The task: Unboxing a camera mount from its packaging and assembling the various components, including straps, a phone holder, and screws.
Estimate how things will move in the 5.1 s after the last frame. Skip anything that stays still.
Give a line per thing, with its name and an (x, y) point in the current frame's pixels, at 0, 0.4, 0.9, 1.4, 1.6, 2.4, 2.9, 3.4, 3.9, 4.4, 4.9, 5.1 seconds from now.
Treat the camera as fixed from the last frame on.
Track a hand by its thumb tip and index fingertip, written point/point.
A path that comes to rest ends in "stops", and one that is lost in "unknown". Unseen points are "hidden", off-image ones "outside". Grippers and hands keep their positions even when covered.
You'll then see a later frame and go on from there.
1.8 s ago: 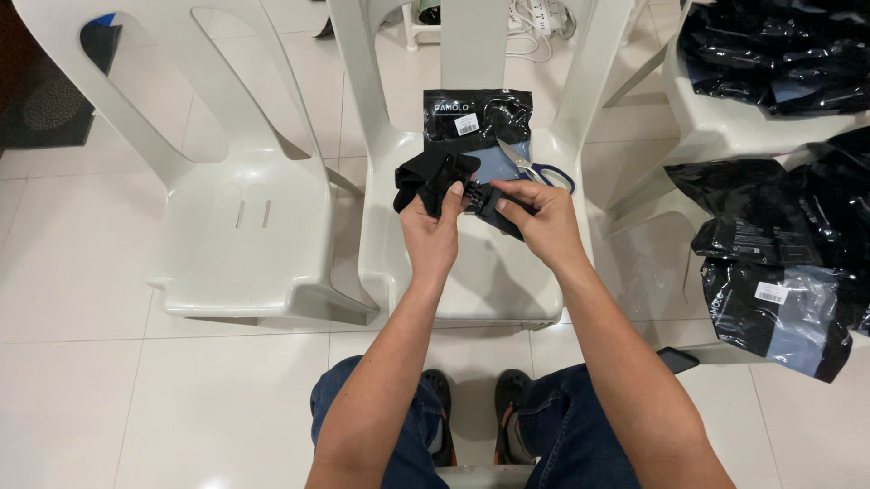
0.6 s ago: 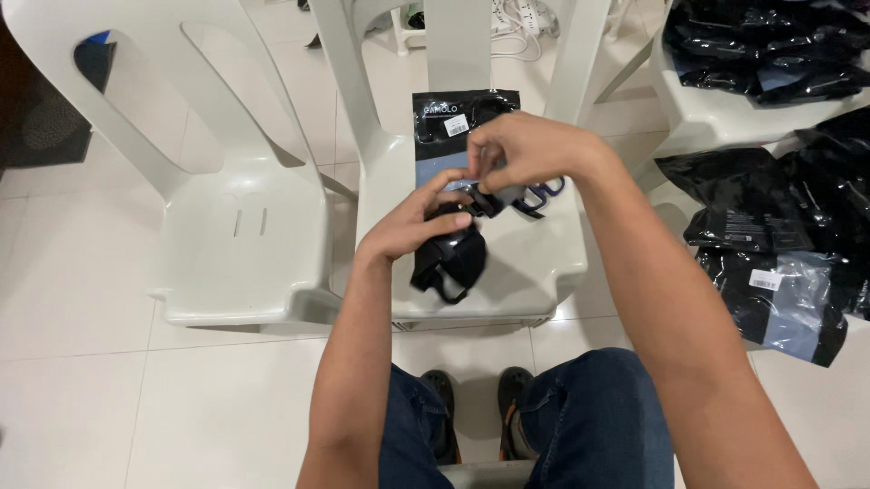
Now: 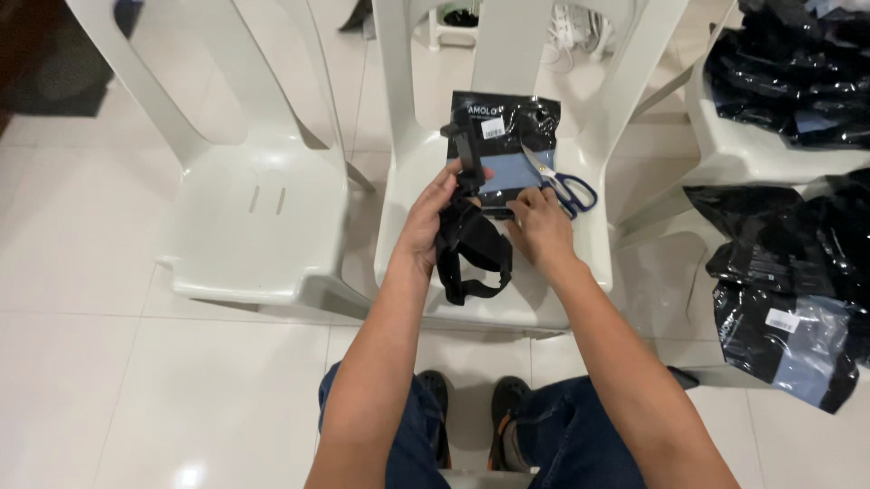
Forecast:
black head strap mount: (472, 247) (473, 243) (478, 235) (485, 240) (486, 247) (504, 282) (502, 290) (508, 285) (500, 294) (499, 294) (503, 284) (497, 293)
black phone holder clamp: (465, 153) (484, 156) (485, 149) (492, 158) (494, 164) (526, 168) (545, 169) (542, 169) (539, 169) (548, 179) (541, 171) (528, 179)
black thumb screw: (504, 213) (502, 220) (507, 208) (512, 208) (509, 213) (531, 238) (546, 241) (549, 239) (547, 247) (548, 248) (533, 247) (539, 244)
left hand: (453, 177)/(472, 156) (459, 202)/(481, 159) (469, 190)/(479, 145) (477, 194)/(477, 155) (476, 198)/(480, 163) (509, 239)/(508, 164) (527, 235)/(523, 161) (524, 233)/(523, 159) (519, 240)/(516, 164) (534, 245)/(531, 170) (518, 244)/(519, 166) (516, 245)/(511, 177)
right hand: (510, 223)/(510, 208) (513, 228)/(509, 219) (519, 216)/(513, 206) (524, 212)/(516, 205) (521, 218)/(516, 217) (543, 241)/(543, 237) (526, 256)/(545, 227) (544, 258)/(554, 235) (543, 252)/(549, 233) (545, 255)/(551, 245) (541, 269)/(541, 244) (542, 249)/(541, 237)

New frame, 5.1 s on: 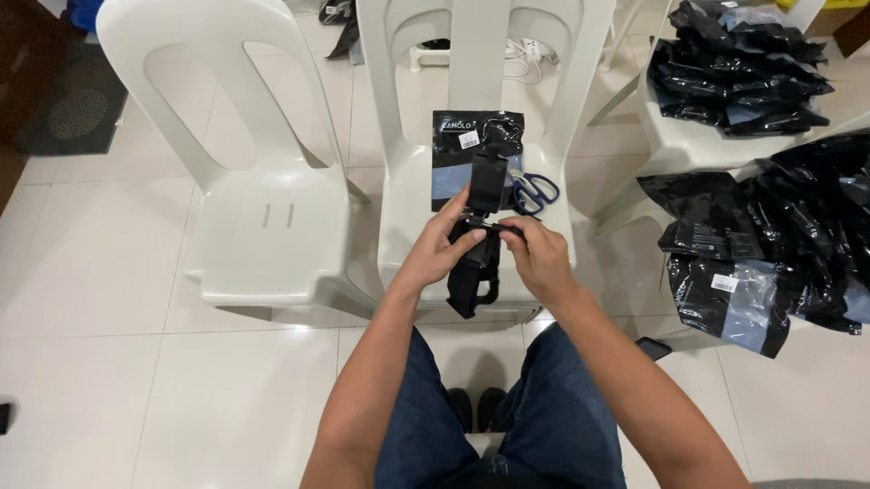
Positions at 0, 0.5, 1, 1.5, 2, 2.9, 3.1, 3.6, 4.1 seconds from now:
black phone holder clamp: (488, 181) (487, 182) (493, 188) (498, 197) (490, 193) (481, 199) (483, 196) (484, 191) (476, 190)
black thumb screw: (502, 228) (493, 226) (494, 231) (495, 239) (497, 235) (488, 242) (495, 244) (492, 239) (487, 233)
left hand: (484, 230)/(475, 180) (483, 232)/(473, 185) (484, 236)/(474, 184) (485, 244)/(478, 192) (485, 241)/(471, 190) (475, 248)/(466, 205) (476, 245)/(466, 197) (478, 245)/(469, 197) (474, 241)/(462, 195)
right hand: (503, 232)/(502, 223) (500, 226)/(499, 225) (510, 221)/(500, 249) (509, 223)/(501, 251) (512, 224)/(507, 252) (498, 245)/(495, 235) (495, 248)/(496, 236) (501, 243)/(501, 235) (498, 251)/(498, 234)

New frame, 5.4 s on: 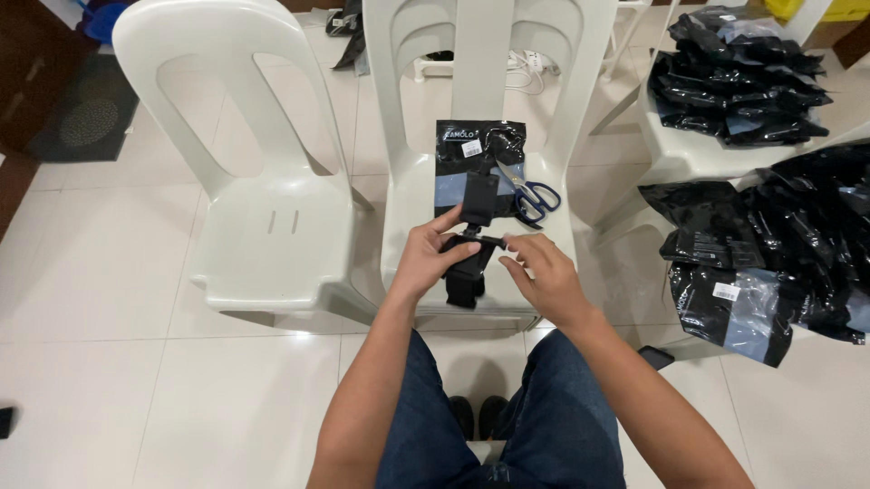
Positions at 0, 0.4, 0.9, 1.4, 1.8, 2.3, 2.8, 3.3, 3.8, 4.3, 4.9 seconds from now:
black head strap mount: (466, 268) (477, 279) (487, 286) (482, 293) (485, 298) (477, 287) (472, 287) (471, 283) (471, 272) (474, 270) (478, 280)
black phone holder clamp: (480, 196) (508, 219) (489, 207) (496, 208) (517, 227) (493, 207) (495, 209) (491, 206) (485, 198) (488, 201) (498, 210)
black thumb screw: (495, 242) (513, 261) (505, 250) (505, 254) (517, 271) (509, 254) (504, 255) (499, 252) (503, 247) (503, 247) (505, 259)
left hand: (478, 246)/(467, 201) (496, 264)/(486, 210) (491, 257)/(483, 203) (489, 258)/(484, 199) (499, 275)/(502, 220) (489, 260)/(478, 202) (486, 259)/(481, 206) (484, 257)/(476, 199) (479, 250)/(467, 193) (486, 253)/(474, 195) (486, 262)/(479, 207)
right hand: (502, 254)/(506, 239) (529, 234)/(514, 257) (522, 244)/(516, 256) (519, 242)/(511, 271) (532, 236)/(523, 264) (512, 259)/(515, 245) (507, 260)/(508, 250) (509, 255)/(508, 246) (508, 252)/(510, 233) (500, 260)/(512, 238) (504, 261)/(504, 253)

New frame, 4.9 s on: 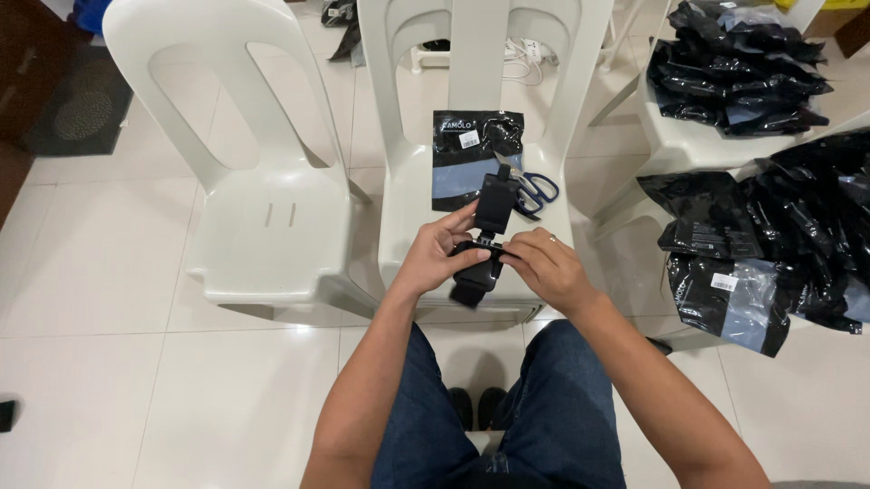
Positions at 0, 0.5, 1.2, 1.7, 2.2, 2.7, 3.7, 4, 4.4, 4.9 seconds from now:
black head strap mount: (476, 272) (478, 269) (488, 257) (491, 220) (485, 220) (480, 268) (484, 241) (490, 268) (476, 275) (494, 282)
black phone holder clamp: (496, 201) (491, 195) (487, 181) (494, 151) (500, 127) (493, 193) (509, 161) (493, 185) (490, 197) (508, 204)
black thumb screw: (503, 250) (507, 240) (506, 210) (517, 182) (513, 174) (505, 234) (514, 202) (515, 228) (502, 240) (514, 246)
left hand: (484, 254)/(477, 198) (491, 245)/(481, 188) (497, 211)/(484, 196) (501, 182)/(487, 172) (505, 184)/(492, 141) (491, 246)/(481, 186) (508, 217)/(495, 159) (501, 241)/(490, 184) (490, 252)/(481, 189) (497, 255)/(488, 197)
right hand: (502, 253)/(502, 244) (509, 241)/(508, 236) (511, 201)/(511, 200) (524, 186)/(521, 159) (524, 162)/(521, 175) (514, 226)/(508, 234) (521, 191)/(520, 229) (515, 233)/(517, 225) (512, 223)/(521, 271) (526, 235)/(523, 248)

